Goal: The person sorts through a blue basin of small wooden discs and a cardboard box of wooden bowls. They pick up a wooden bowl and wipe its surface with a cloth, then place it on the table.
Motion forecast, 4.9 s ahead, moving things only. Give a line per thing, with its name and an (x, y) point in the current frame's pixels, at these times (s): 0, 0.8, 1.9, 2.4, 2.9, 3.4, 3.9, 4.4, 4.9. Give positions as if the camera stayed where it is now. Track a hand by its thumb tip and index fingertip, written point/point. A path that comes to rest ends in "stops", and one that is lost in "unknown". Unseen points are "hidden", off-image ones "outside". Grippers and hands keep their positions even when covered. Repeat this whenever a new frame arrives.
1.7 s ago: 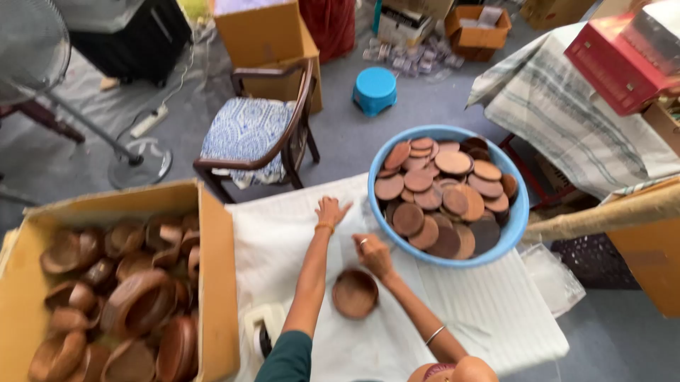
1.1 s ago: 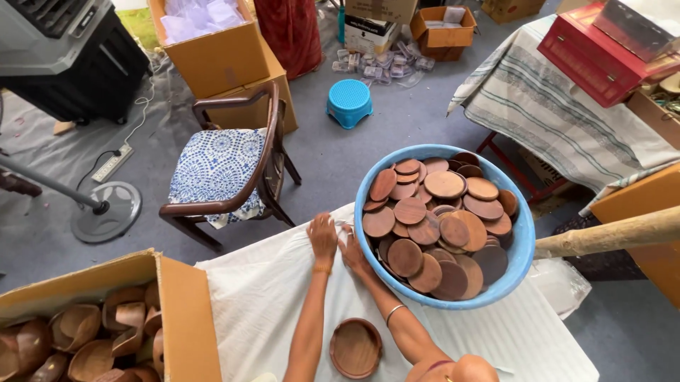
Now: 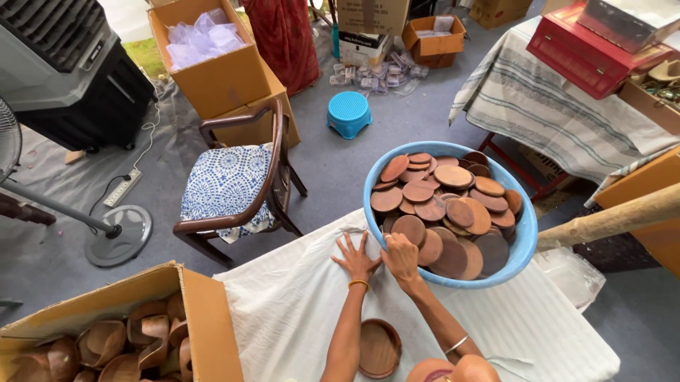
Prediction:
small round notched wooden bowl: (377, 348) (377, 348) (386, 371) outside outside (348, 344) stops
left hand: (386, 255)/(365, 230) (375, 244)/(365, 230) (389, 372)/(387, 356) outside/(385, 381) outside outside outside outside outside
right hand: (382, 248)/(382, 236) (376, 289)/(373, 275) (422, 286)/(426, 271) (402, 338)/(399, 316) outside (364, 356)/(363, 352) (366, 369)/(361, 355) (369, 365)/(364, 351) (364, 364)/(362, 350)

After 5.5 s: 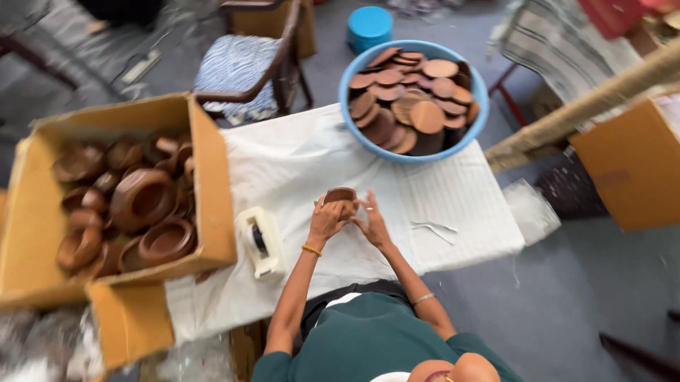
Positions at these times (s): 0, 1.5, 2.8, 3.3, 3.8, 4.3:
small round notched wooden bowl: (340, 201) (346, 208) (348, 219) stops
orange-brown wooden disc: (426, 117) (426, 117) (471, 111) (438, 119) hidden hidden
left hand: (350, 221)/(344, 204) (368, 186)/(366, 178) (391, 110)/(394, 94) (397, 113)/(395, 107) (409, 150)/(404, 113) (387, 135)/(401, 104)
right hand: (352, 218)/(354, 205) (416, 120)/(433, 122) (469, 111)/(479, 111) (407, 141)/(425, 145) (403, 140)/(407, 143) (420, 137)/(424, 135)

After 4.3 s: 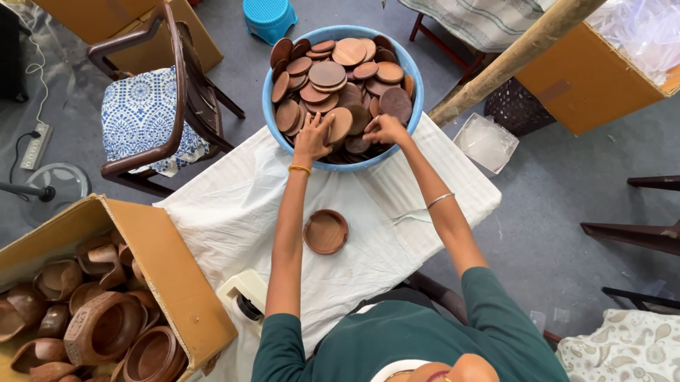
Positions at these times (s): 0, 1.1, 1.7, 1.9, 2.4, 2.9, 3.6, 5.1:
blue plastic basin of wooden discs: (342, 98) (342, 98) (342, 98) (342, 98) (342, 98) (342, 98) (337, 123) (331, 118)
left hand: (330, 147)/(333, 112) (356, 236)/(333, 222) (345, 292)/(313, 278) (345, 288)/(315, 274) (338, 279)/(316, 266) (237, 186)/(237, 184) (268, 157)/(266, 157) (249, 143)/(247, 137)
right hand: (365, 136)/(368, 132) (411, 230)/(418, 222) (379, 271)/(385, 259) (374, 264)/(382, 247) (289, 227)/(284, 210) (312, 192)/(307, 178) (309, 186)/(302, 181) (317, 176)/(311, 139)

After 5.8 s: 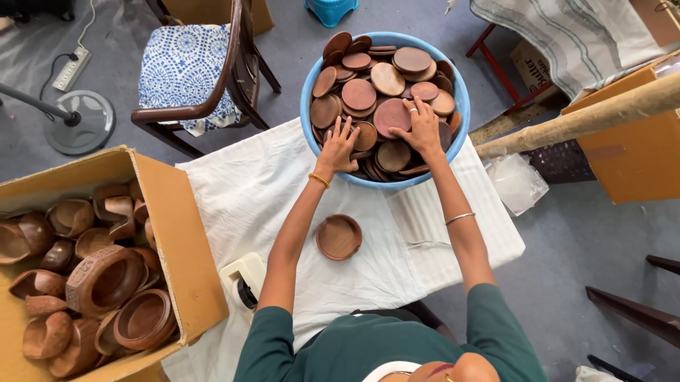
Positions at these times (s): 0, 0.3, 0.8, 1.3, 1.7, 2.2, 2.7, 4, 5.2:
small beige wiping cloth: hidden hidden hidden hidden hidden hidden hidden (374, 207) (405, 269)
dark carved wooden disc: hidden hidden hidden hidden (296, 198) (286, 224) (290, 217) (367, 186) (367, 186)
pinkish wooden disc: (392, 117) (389, 117) (397, 120) (405, 123) (420, 114) stops
left hand: (354, 162)/(359, 127) (350, 161)/(351, 148) (340, 151)/(330, 140) (338, 158)/(337, 153) (305, 192)/(281, 184) (295, 217)/(275, 209) (294, 208)/(272, 196) (350, 266)/(340, 251) (388, 317)/(389, 313)
right hand: (390, 129)/(405, 99) (380, 155)/(373, 119) (405, 124)/(398, 102) (402, 144)/(402, 116) (365, 165)/(340, 144) (352, 155)/(347, 148) (334, 149)/(326, 139) (376, 183)/(365, 194) (399, 274)/(411, 269)

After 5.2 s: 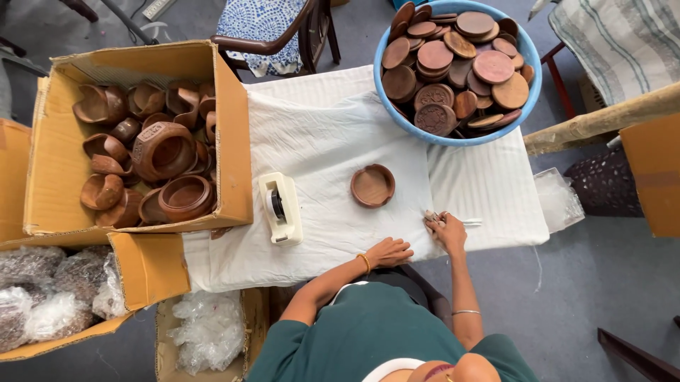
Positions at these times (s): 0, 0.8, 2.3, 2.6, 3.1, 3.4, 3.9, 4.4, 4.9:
small beige wiping cloth: (431, 220) hidden (359, 126) (369, 113) (365, 95) hidden hidden hidden (370, 89)
left hand: (406, 256)/(408, 252) (351, 91)/(343, 85) (353, 98)/(340, 93) (342, 94)/(331, 96) (357, 89)/(354, 85) (373, 103)/(371, 78) (375, 113)/(373, 84) (387, 104)/(379, 83) (378, 112)/(371, 76)
right hand: (425, 222)/(436, 222) (402, 130)/(416, 109) (354, 100)/(367, 85) (371, 80)/(390, 65) (374, 62)/(397, 50) (354, 83)/(375, 72) (373, 98)/(379, 92) (379, 92)/(389, 89) (380, 84)/(391, 83)

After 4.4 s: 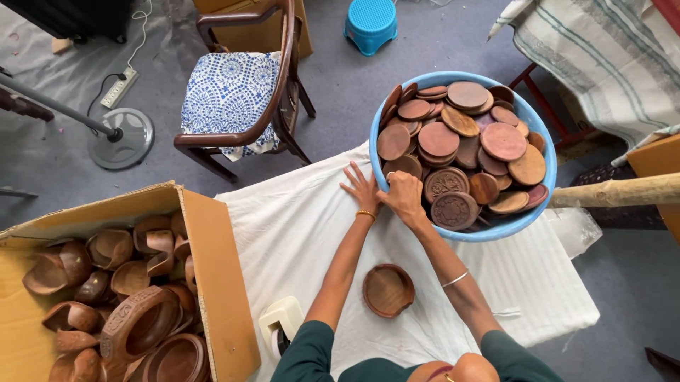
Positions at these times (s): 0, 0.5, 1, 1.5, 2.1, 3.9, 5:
blue plastic basin of wooden discs: (462, 155) (474, 156) (478, 166) stops
large carved octagonal wooden bowl: (140, 324) (140, 324) (140, 324) (140, 324) (140, 324) hidden (372, 322)
small beige wiping cloth: hidden (370, 190) (442, 275) (524, 372) outside (493, 328) (391, 303)
left hand: (386, 182)/(374, 161) (377, 188)/(363, 151) (346, 171)/(356, 156) (254, 227)/(272, 169) outside unknown
right hand: (380, 191)/(391, 186) (381, 183)/(392, 180) (395, 209)/(408, 194) (508, 328)/(507, 325) (475, 347)/(475, 340) (495, 310)/(477, 299) (399, 316)/(393, 294)

